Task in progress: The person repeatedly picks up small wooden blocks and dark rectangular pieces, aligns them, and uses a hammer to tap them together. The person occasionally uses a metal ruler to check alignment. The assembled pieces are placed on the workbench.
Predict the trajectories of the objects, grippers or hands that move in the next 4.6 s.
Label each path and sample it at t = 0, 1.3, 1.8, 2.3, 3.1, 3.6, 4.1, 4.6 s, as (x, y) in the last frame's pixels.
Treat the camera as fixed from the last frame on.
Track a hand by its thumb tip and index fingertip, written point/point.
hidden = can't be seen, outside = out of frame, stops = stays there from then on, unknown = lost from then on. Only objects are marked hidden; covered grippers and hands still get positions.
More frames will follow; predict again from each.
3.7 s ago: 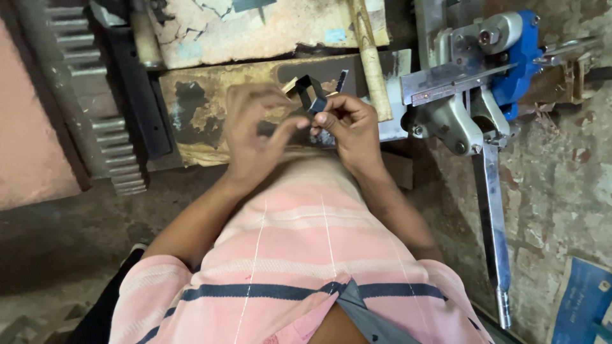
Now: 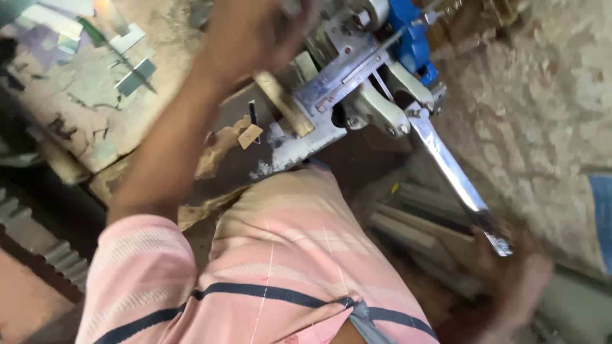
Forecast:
bent dark steel strip: hidden (192, 186) (205, 183) (214, 180) (228, 175) (237, 181) (248, 183) (220, 179)
small tan wooden block: hidden (209, 172) (223, 176) (200, 201) (216, 195) (227, 203) hidden hidden
long steel bender lever: (457, 182) (377, 219) stops
left hand: (299, 45)/(291, 42) (200, 193)/(181, 182) (226, 194)/(201, 171) (230, 198)/(202, 165) (229, 198)/(218, 175) (245, 206)/(232, 178) (253, 196)/(251, 174) (212, 201)/(201, 182)
right hand: (478, 228)/(501, 229) (226, 174)/(214, 151) (238, 180)/(234, 151) (231, 190)/(214, 181) (242, 194)/(238, 158) (247, 200)/(231, 157) (253, 200)/(244, 167) (234, 186)/(223, 157)

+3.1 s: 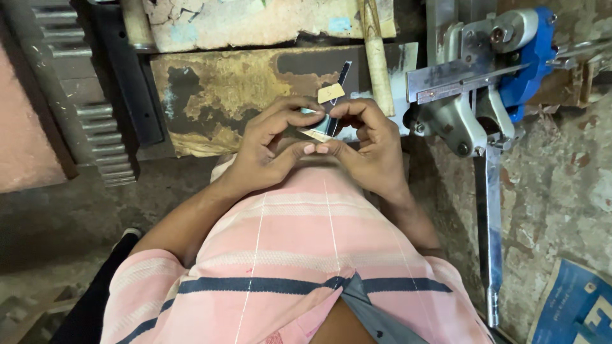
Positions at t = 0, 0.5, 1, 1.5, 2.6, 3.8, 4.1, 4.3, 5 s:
bent dark steel strip: (320, 124) (329, 134) (327, 143) (309, 124) (83, 118) (222, 128) (286, 132) (297, 134) (299, 132)
small tan wooden block: (317, 136) (326, 149) hidden hidden hidden (215, 140) (270, 133) (283, 129) (293, 122)
hammer with pale wooden handle: (375, 48) (375, 48) (375, 48) (375, 48) (118, 109) (335, 17) stops
left hand: (311, 146)/(317, 118) (322, 161)/(325, 129) (325, 156)/(331, 135) (290, 141)/(298, 116) (98, 134)/(67, 122) (197, 143)/(206, 121) (260, 126)/(272, 115) (279, 114)/(292, 101) (293, 132)/(301, 104)
right hand: (319, 149)/(335, 114) (326, 158)/(341, 108) (326, 161)/(332, 125) (313, 138)/(320, 105) (158, 116)/(134, 93) (300, 63)/(286, 35) (266, 151)/(265, 110) (279, 144)/(288, 111) (279, 140)/(313, 133)

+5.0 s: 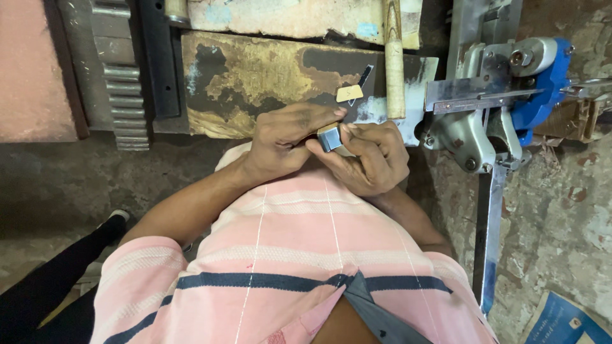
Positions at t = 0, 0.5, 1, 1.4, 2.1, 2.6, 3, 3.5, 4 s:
bent dark steel strip: (331, 140) (336, 141) (303, 114) (240, 137) (99, 230) (1, 267) outside outside (10, 132)
small tan wooden block: (327, 129) (331, 131) (292, 116) (230, 134) hidden hidden hidden hidden hidden
small pale trapezoid wooden block: (349, 93) (349, 93) (349, 93) (325, 97) (105, 227) outside outside outside (19, 146)
left hand: (323, 138)/(340, 114) (328, 136)/(341, 113) (305, 124)/(293, 102) (255, 139)/(239, 118) (104, 241)/(94, 225) (14, 272)/(5, 261) outside outside (23, 151)/(9, 145)
right hand: (310, 144)/(345, 143) (316, 151)/(349, 138) (334, 121)/(362, 88) (336, 111)/(330, 85) (106, 244)/(94, 228) outside outside outside (12, 161)/(0, 131)

